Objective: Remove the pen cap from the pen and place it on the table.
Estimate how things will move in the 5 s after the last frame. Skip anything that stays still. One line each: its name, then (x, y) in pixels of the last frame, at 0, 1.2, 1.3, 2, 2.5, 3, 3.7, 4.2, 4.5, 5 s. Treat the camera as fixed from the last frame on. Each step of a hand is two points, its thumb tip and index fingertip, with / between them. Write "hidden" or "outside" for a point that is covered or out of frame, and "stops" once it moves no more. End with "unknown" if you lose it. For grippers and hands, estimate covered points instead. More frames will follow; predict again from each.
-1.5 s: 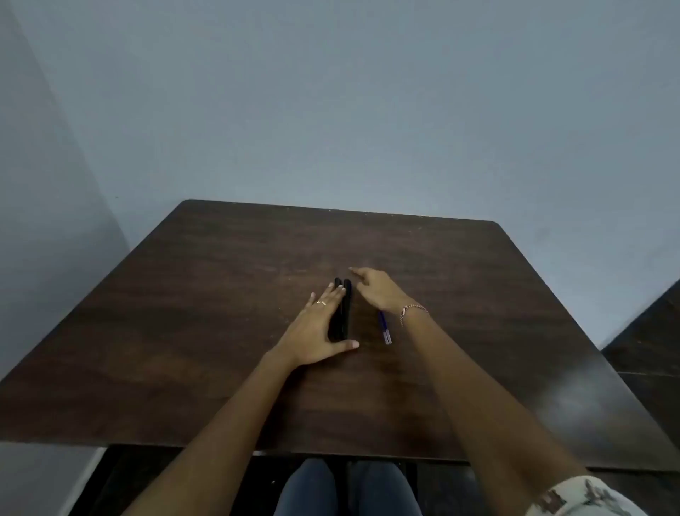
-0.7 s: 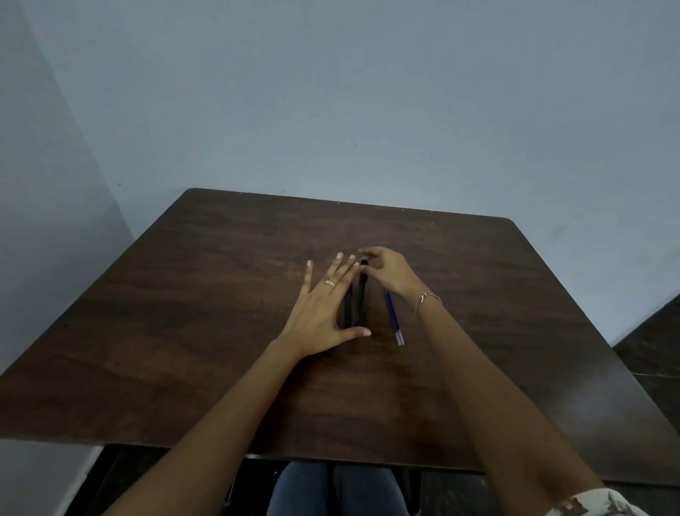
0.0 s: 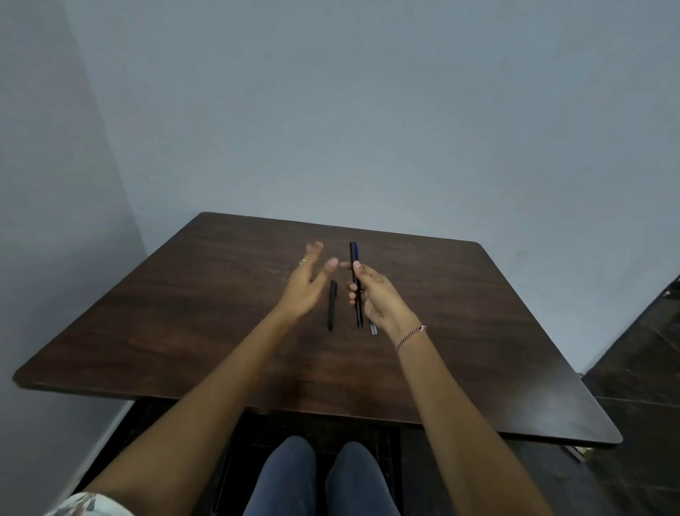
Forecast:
black pen barrel: (358, 295) (330, 290) (327, 290) (329, 289) (339, 300) (335, 301) (333, 307) (328, 309) stops
black pen cap with blue clip: (354, 253) (330, 264) (325, 267) (308, 257) (305, 292) (305, 298) hidden hidden hidden hidden
blue and black pen tip section: hidden hidden hidden (321, 274) (333, 279) (325, 282) (323, 288) (317, 289) stops
left hand: (337, 263)/(329, 247) (330, 264)/(336, 268) (326, 264)/(332, 267) (309, 257)/(310, 259) (309, 287)/(300, 289) (302, 284)/(296, 285) (320, 290)/(321, 280) (309, 283)/(319, 278) (314, 288)/(320, 278) (310, 283)/(325, 280)
right hand: (351, 265)/(337, 270) (332, 278)/(317, 285) (329, 281)/(314, 292) (333, 293)/(331, 290) (337, 301)/(340, 297) (332, 303)/(335, 300) (328, 309)/(331, 305) stops

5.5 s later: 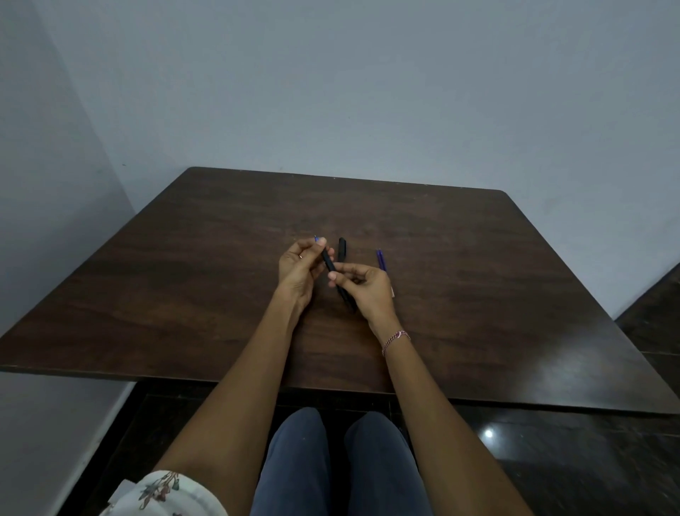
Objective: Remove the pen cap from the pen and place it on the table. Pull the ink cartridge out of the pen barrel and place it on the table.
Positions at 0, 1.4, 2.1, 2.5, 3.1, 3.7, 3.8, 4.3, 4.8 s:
blue and black pen tip section: (322, 250) (325, 247) (324, 249) (326, 242) (327, 234) (297, 219) (290, 240) hidden hidden
blue ink cartridge: hidden hidden hidden hidden (332, 253) (333, 248) (334, 248) (335, 242) (342, 239)
left hand: (322, 242)/(319, 243) (319, 241)/(327, 236) (318, 241)/(326, 236) (325, 247)/(328, 236) (332, 235)/(326, 228) (300, 220)/(289, 218) (295, 238)/(286, 236) (295, 248)/(289, 247) (341, 242)/(338, 236)

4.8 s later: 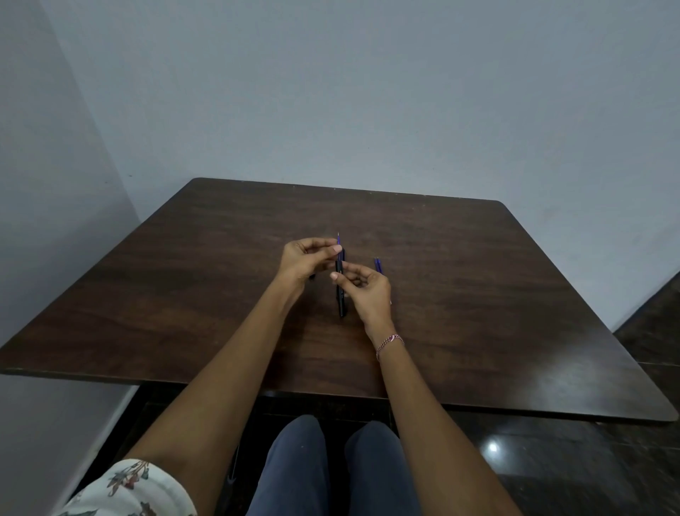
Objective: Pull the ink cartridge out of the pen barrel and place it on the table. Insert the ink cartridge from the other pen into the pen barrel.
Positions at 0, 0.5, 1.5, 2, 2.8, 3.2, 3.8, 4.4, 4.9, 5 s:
black pen barrel: (340, 289) (338, 290) (335, 294) (337, 294) (338, 285) (333, 278) stops
blue ink cartridge: (339, 247) (342, 236) (259, 268) (253, 269) (239, 272) stops
blue ink cartridge: (380, 267) (380, 267) (380, 267) (380, 267) (380, 267) (380, 267) (380, 267) (377, 277) (392, 278) (394, 278)
left hand: (339, 250)/(336, 244) (343, 227)/(340, 220) (267, 249)/(259, 248) (257, 257)/(246, 253) (336, 275)/(337, 268) stops
right hand: (332, 275)/(341, 263) (330, 274)/(340, 265) (329, 277)/(336, 268) (331, 276)/(338, 268) (338, 271)/(345, 266) (366, 249)/(366, 245) (381, 272)/(389, 270) (384, 273)/(392, 271) (399, 274)/(408, 271) (401, 272)/(410, 272)

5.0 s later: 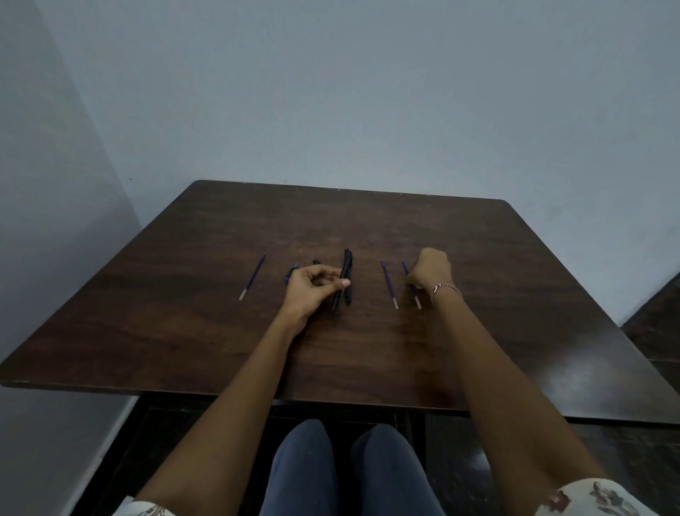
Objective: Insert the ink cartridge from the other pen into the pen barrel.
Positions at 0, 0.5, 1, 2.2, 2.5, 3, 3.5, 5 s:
black pen barrel: (342, 281) (343, 283) (342, 284) (298, 260) (276, 253) (281, 258) (316, 278) (330, 290)
blue and black pen tip section: (290, 273) (290, 273) (290, 273) (290, 273) (290, 273) (324, 262) (357, 251) (381, 254)
blue ink cartridge: (411, 285) (385, 234) (370, 224) (293, 222) (260, 212) (261, 216) (326, 239) (365, 265)
left hand: (348, 282)/(342, 274) (349, 286)/(344, 275) (350, 287)/(346, 274) (306, 261)/(297, 251) (284, 255)/(274, 245) (286, 261)/(278, 252) (324, 278)/(319, 270) (337, 295)/(336, 283)
right hand: (410, 274)/(418, 274) (386, 226)/(385, 226) (372, 224)/(373, 215) (334, 213)/(330, 207) (295, 252)/(294, 250) (292, 268)/(296, 268) (356, 252)/(367, 244) (379, 254)/(392, 245)

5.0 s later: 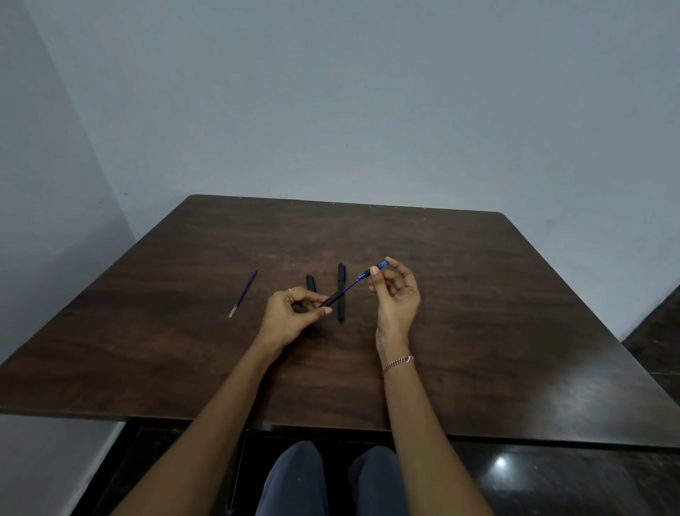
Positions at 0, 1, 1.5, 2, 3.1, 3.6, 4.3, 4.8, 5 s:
black pen barrel: (322, 307) (324, 306) (328, 316) stops
blue and black pen tip section: (373, 270) (352, 277) (351, 278) (352, 278) (348, 279) (352, 282) (346, 275) stops
left hand: (330, 313)/(328, 299) (331, 312)/(328, 299) (336, 319)/(333, 309) (337, 321)/(335, 314) (333, 320)/(330, 314) stops
right hand: (372, 270)/(385, 260) (347, 277)/(351, 268) (347, 281)/(351, 264) (358, 277)/(353, 261) (351, 275)/(341, 265) (345, 274)/(346, 280) (349, 276)/(343, 263) (350, 276)/(345, 265) (351, 275)/(339, 262)

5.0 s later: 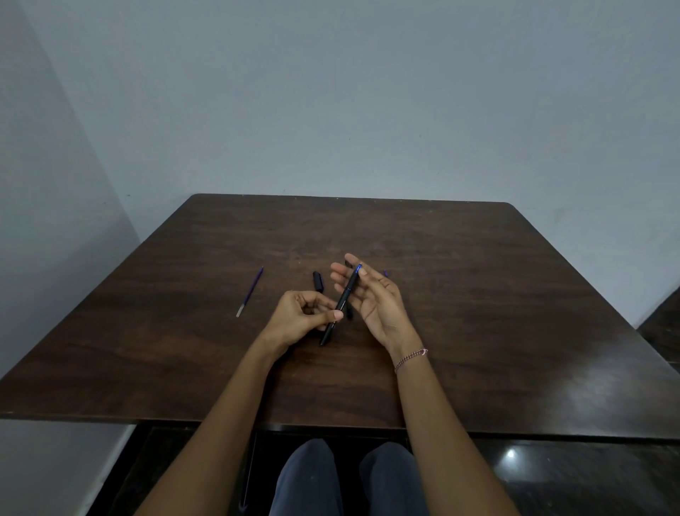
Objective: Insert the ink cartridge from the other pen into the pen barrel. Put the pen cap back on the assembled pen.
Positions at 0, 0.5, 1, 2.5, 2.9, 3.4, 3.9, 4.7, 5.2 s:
black pen barrel: (337, 315) (336, 316) (336, 313) (326, 298) (328, 301) (333, 306) (335, 311) (335, 313) (332, 307)
black pen cap with blue clip: (318, 281) (318, 281) (318, 281) (315, 272) (342, 262) (364, 266) (378, 261) (364, 273) (349, 267)
blue and black pen tip section: (356, 273) (357, 273) (354, 271) (322, 256) (330, 259) (348, 271) (357, 278) hidden hidden
left hand: (344, 316)/(339, 310) (343, 315)/(340, 309) (340, 316)/(338, 309) (329, 296)/(325, 293) (332, 299)/(327, 297) (337, 309)/(334, 304) (339, 313)/(337, 310) (340, 316)/(338, 313) (336, 310)/(333, 306)
right hand: (359, 271)/(346, 258) (352, 277)/(346, 264) (352, 276)/(345, 263) (322, 272)/(319, 267) (338, 260)/(344, 249) (368, 266)/(373, 252) (381, 265)/(391, 253) (370, 263)/(377, 258) (334, 280)/(352, 251)

